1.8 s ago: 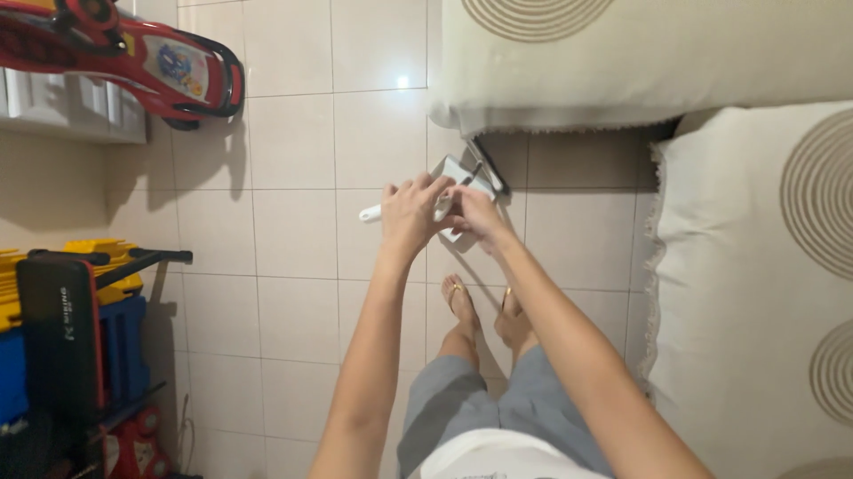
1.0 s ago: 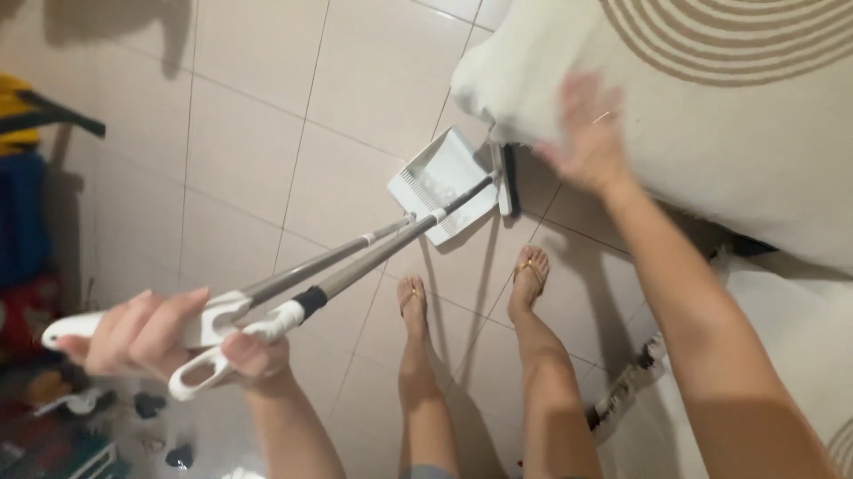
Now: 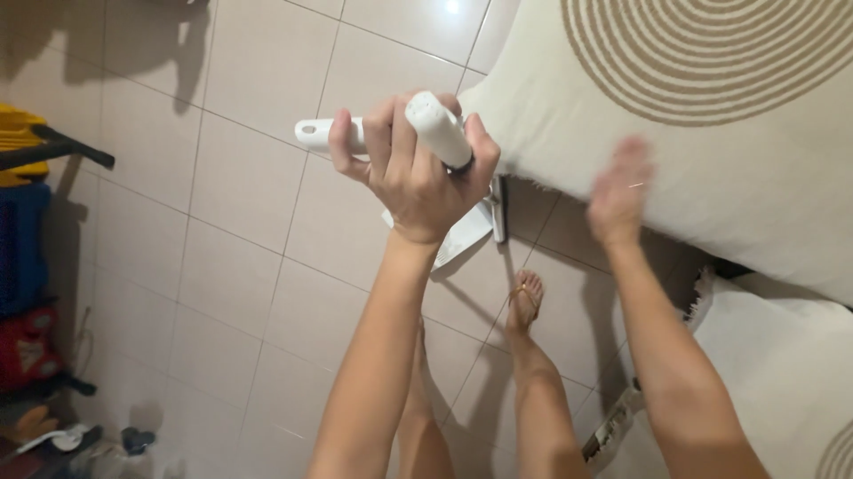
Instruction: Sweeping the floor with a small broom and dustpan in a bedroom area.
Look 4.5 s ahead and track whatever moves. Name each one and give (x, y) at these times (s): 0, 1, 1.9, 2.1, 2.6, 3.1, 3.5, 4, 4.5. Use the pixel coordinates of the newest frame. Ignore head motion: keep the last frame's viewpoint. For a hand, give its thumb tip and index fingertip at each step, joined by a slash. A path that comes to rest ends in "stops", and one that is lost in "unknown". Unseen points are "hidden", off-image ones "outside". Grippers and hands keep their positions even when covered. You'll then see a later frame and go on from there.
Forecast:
white long-handled dustpan: (461, 233) (490, 317) outside outside outside (288, 419) (251, 430) (213, 451) (151, 470)
small broom with metal handle: (456, 149) (474, 309) (576, 426) (533, 393) (533, 422) (562, 302) (522, 334) (512, 328) (435, 337)
left hand: (470, 116)/(453, 113) (481, 279)/(456, 254) outside outside outside outside outside outside outside
right hand: (598, 175)/(623, 141) (499, 255)/(503, 227) (542, 465)/(537, 471) (495, 441)/(492, 433) outside/(506, 474) (535, 343)/(541, 335) (496, 391)/(518, 375) (502, 408)/(518, 390) (450, 447)/(462, 422)

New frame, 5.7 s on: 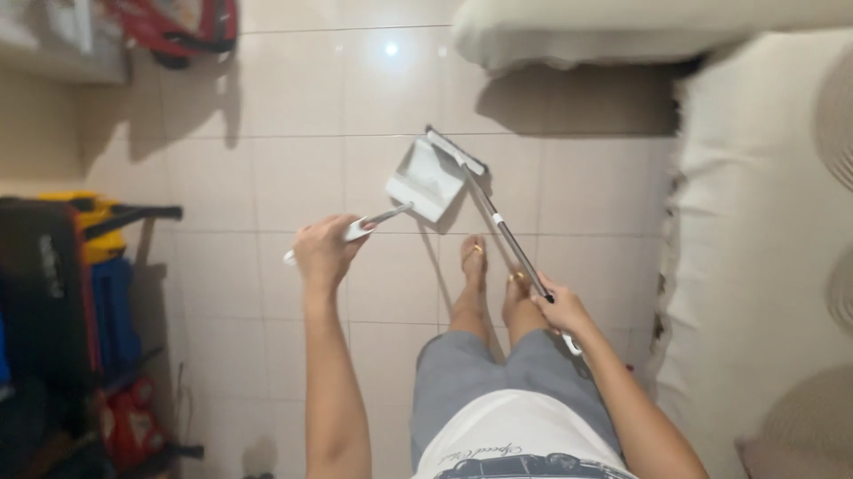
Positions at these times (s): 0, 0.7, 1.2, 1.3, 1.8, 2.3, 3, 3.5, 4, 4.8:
white long-handled dustpan: (424, 185) (517, 264) (472, 316) (460, 324) (447, 350) (493, 375) (497, 387) (515, 408) (513, 419) (499, 416)
small broom with metal handle: (503, 226) (576, 281) (655, 349) (622, 338) (558, 379) (548, 385) (515, 401) (644, 474) (521, 424) (578, 427)
small red scrap: (630, 369) (630, 369) (630, 369) (630, 369) (630, 369) (630, 369) (630, 369) outside (525, 453) (470, 453)
left hand: (371, 231)/(357, 225) (429, 314)/(415, 312) (375, 380)/(364, 382) (366, 385)/(353, 385) (355, 393)/(345, 393) (401, 407)/(392, 403) (433, 403)/(430, 391) (417, 436)/(411, 432) (456, 438)/(457, 431) (415, 443)/(410, 443)
right hand: (536, 301)/(540, 275) (576, 333)/(582, 321) (632, 377)/(635, 373) (599, 374)/(596, 372) (551, 451)/(562, 432) (519, 437)/(534, 424) (522, 467)/(526, 443) outside outside/(528, 469) outside/(587, 475)

